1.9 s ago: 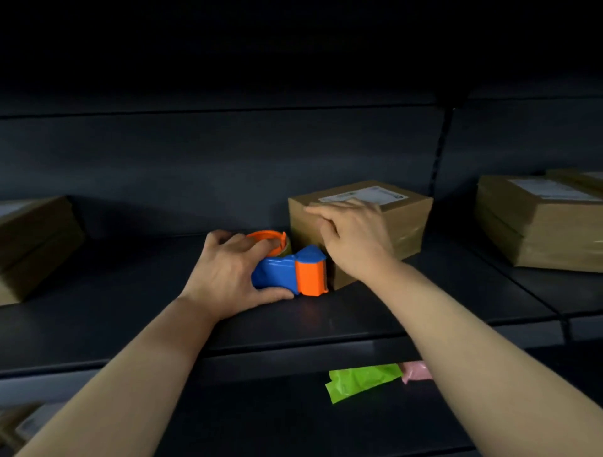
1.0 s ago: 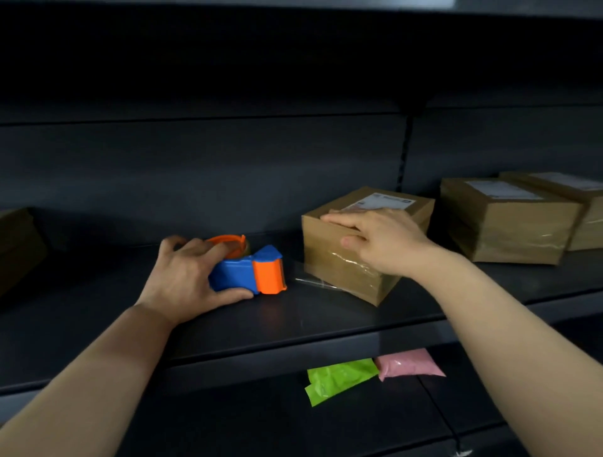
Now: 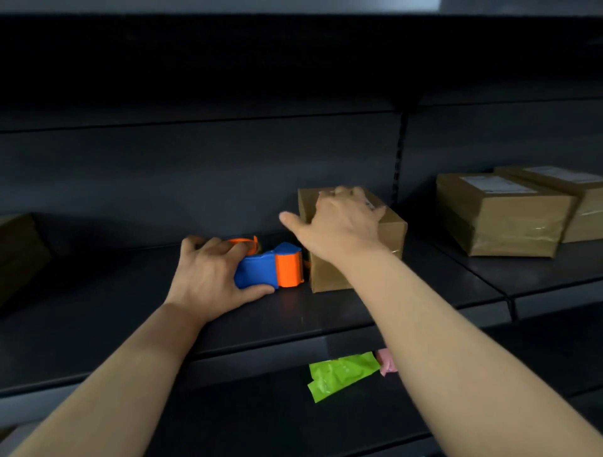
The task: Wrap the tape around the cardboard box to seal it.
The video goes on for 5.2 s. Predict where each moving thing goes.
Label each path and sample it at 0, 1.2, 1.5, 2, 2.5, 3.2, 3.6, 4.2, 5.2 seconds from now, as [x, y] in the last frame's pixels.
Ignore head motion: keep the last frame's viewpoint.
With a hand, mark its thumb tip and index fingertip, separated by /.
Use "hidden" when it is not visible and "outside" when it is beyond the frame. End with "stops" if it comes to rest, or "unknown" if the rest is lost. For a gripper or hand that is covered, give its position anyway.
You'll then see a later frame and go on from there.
blue and orange tape dispenser: [257, 265] [229, 270] [235, 269] [241, 272] [238, 274] [240, 271] [245, 273] [236, 270] [239, 255]
cardboard box with white label: [351, 238] [348, 245] [346, 246] [349, 237] [350, 233] [397, 233] [345, 237] [349, 238] [336, 231]
left hand: [271, 287]/[247, 251] [241, 293]/[220, 254] [249, 291]/[230, 250] [255, 293]/[234, 253] [254, 295]/[237, 252] [257, 292]/[236, 254] [261, 295]/[242, 254] [249, 290]/[229, 254] [317, 278]/[304, 206]
right hand: [292, 218]/[324, 205] [341, 247]/[336, 209] [321, 241]/[339, 224] [302, 230]/[322, 225] [290, 229]/[287, 208] [348, 221]/[341, 173] [322, 229]/[300, 207] [321, 220]/[317, 211] [309, 224]/[314, 218]

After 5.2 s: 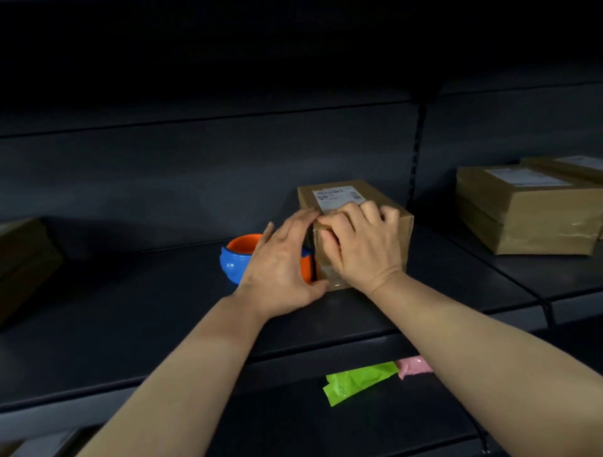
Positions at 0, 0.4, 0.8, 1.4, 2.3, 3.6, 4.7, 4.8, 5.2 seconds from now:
blue and orange tape dispenser: [251, 261] [251, 261] [251, 261] [251, 261] [253, 277] [247, 257] [215, 270] stops
cardboard box with white label: [353, 231] [342, 232] [338, 226] [331, 229] [342, 234] [344, 236] [331, 232] [334, 234] [331, 237]
left hand: [333, 282]/[318, 205] [358, 278]/[318, 209] [376, 275]/[313, 211] [339, 279]/[319, 220] [260, 299]/[251, 254] [267, 261]/[224, 254] [301, 287]/[294, 268] [296, 283]/[282, 248] [289, 270]/[287, 244]
right hand: [325, 224]/[329, 217] [362, 207]/[366, 212] [367, 199]/[369, 215] [329, 212]/[339, 221] [311, 226]/[304, 204] [308, 287]/[302, 208] [386, 229]/[388, 245] [378, 238]/[372, 267] [393, 243]/[434, 215]

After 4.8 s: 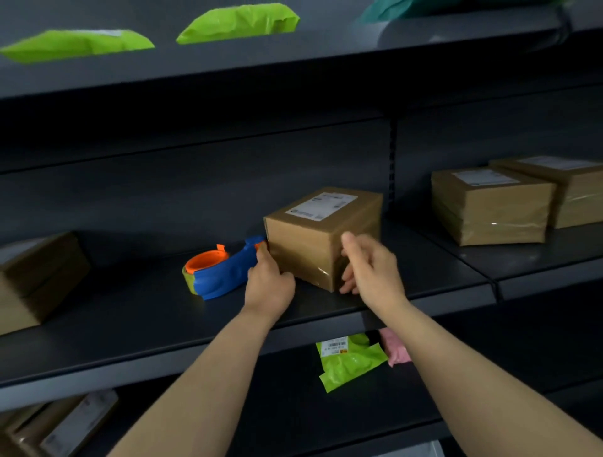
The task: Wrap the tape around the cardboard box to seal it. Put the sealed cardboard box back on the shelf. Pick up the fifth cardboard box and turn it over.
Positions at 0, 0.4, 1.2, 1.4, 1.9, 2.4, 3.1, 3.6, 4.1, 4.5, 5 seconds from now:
blue and orange tape dispenser: [224, 270] [224, 270] [224, 270] [224, 270] [224, 270] [224, 270] [224, 270] [224, 270] [224, 270] [224, 270] [225, 251]
cardboard box with white label: [322, 236] [322, 240] [308, 241] [307, 244] [365, 228] [397, 220] stops
cardboard box with white label and small hole: [36, 280] [36, 280] [36, 280] [36, 280] [36, 280] [36, 280] [36, 280] [44, 283] [102, 233] [269, 218] [291, 247]
left hand: [283, 275]/[273, 248] [278, 264]/[276, 243] [288, 261]/[263, 255] [278, 257]/[272, 252] [346, 220]/[345, 226] [255, 234]/[268, 236] outside outside outside/[8, 239] [200, 198]/[212, 214] [226, 257]/[207, 252]
right hand: [344, 233]/[344, 258] [368, 239]/[404, 214] [349, 261]/[367, 251] [398, 222]/[396, 239] [402, 227]/[430, 203] [320, 246]/[299, 235] [56, 308]/[23, 308] outside/[41, 256] [45, 255]/[101, 202] [242, 222]/[290, 184] [293, 222]/[311, 219]

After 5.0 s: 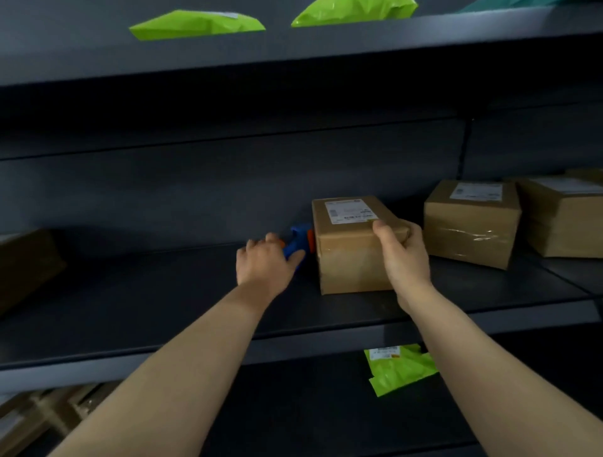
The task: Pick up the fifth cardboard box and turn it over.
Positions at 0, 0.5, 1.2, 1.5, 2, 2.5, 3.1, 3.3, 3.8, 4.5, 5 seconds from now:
blue and orange tape dispenser: [293, 243] [168, 255] [134, 274] [102, 275] [98, 274] [102, 276] [119, 268] [111, 263] [140, 283] [136, 269] [161, 287]
cardboard box with white label and small hole: [358, 244] [335, 239] stops
left hand: [296, 249]/[275, 243] [160, 270]/[152, 262] [123, 287]/[126, 285] [126, 292]/[108, 266] [125, 294]/[101, 271] [131, 293]/[108, 267] [122, 293]/[104, 285] [125, 282]/[85, 268] [163, 299]/[129, 242] [155, 294]/[94, 254] [140, 302]/[146, 267]
right hand: [379, 218]/[391, 216] [239, 235]/[234, 200] [118, 321]/[105, 272] [89, 331]/[88, 284] [100, 309]/[103, 309] [100, 309]/[95, 311] [130, 292]/[125, 292] [121, 286]/[120, 286] [149, 296]/[146, 301] [165, 274]/[155, 275] [206, 272]/[201, 271]

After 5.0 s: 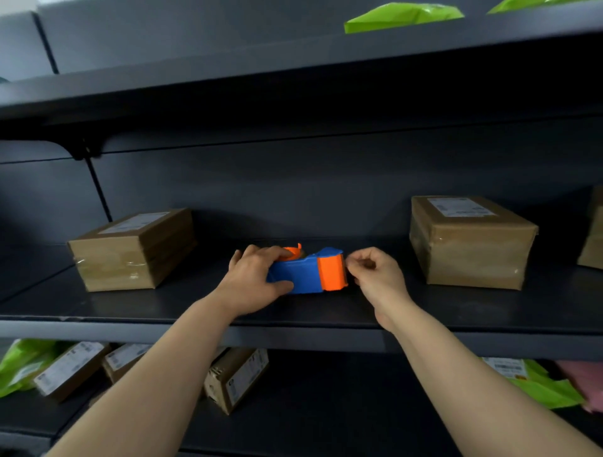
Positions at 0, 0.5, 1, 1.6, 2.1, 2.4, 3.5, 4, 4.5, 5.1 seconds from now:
blue and orange tape dispenser: [301, 269] [299, 274] [304, 272] [274, 272] stops
cardboard box with white label and small hole: [470, 240] [470, 240] [470, 240] [481, 239] [454, 239] [449, 238] [469, 224] [437, 238] [434, 237] [459, 236]
left hand: [292, 281]/[293, 250] [278, 273]/[289, 255] [287, 270]/[297, 241] [429, 244]/[426, 215] [400, 229]/[379, 221] [411, 236]/[382, 227] [399, 213]/[405, 211] [397, 228]/[374, 215] [400, 246]/[400, 228] [396, 229]/[392, 233]
right hand: [349, 260]/[347, 258] [354, 267]/[358, 261] [357, 266]/[354, 262] [541, 262]/[544, 228] [534, 253]/[524, 219] [498, 251]/[504, 214] [550, 197]/[531, 198] [509, 233]/[509, 206] [503, 272]/[476, 236] [508, 249]/[498, 231]

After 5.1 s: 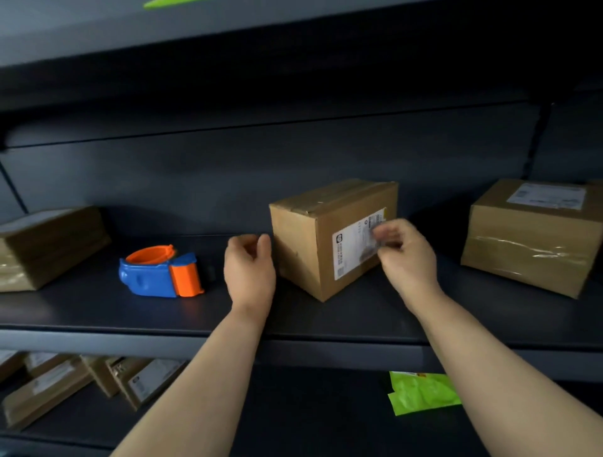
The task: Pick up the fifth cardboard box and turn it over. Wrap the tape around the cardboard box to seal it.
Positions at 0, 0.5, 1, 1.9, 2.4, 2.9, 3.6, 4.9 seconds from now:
blue and orange tape dispenser: [159, 273] [159, 273] [159, 273] [159, 273] [159, 273] [165, 275] [165, 290] [195, 283]
cardboard box with white label and small hole: [333, 236] [334, 226] [323, 224] [304, 246] [260, 259] stops
left hand: [260, 230]/[260, 234] [310, 235]/[278, 219] [258, 221]/[254, 224] [233, 230]/[250, 235] [172, 231]/[174, 218] [127, 295]/[143, 251] [129, 321]/[135, 281] [153, 313]/[182, 261]
right hand: [381, 250]/[369, 231] [381, 252]/[411, 211] [364, 227]/[374, 200] [367, 221]/[365, 214] [308, 237]/[306, 227] [197, 292]/[193, 277] [191, 308]/[185, 290] [318, 285]/[313, 300]

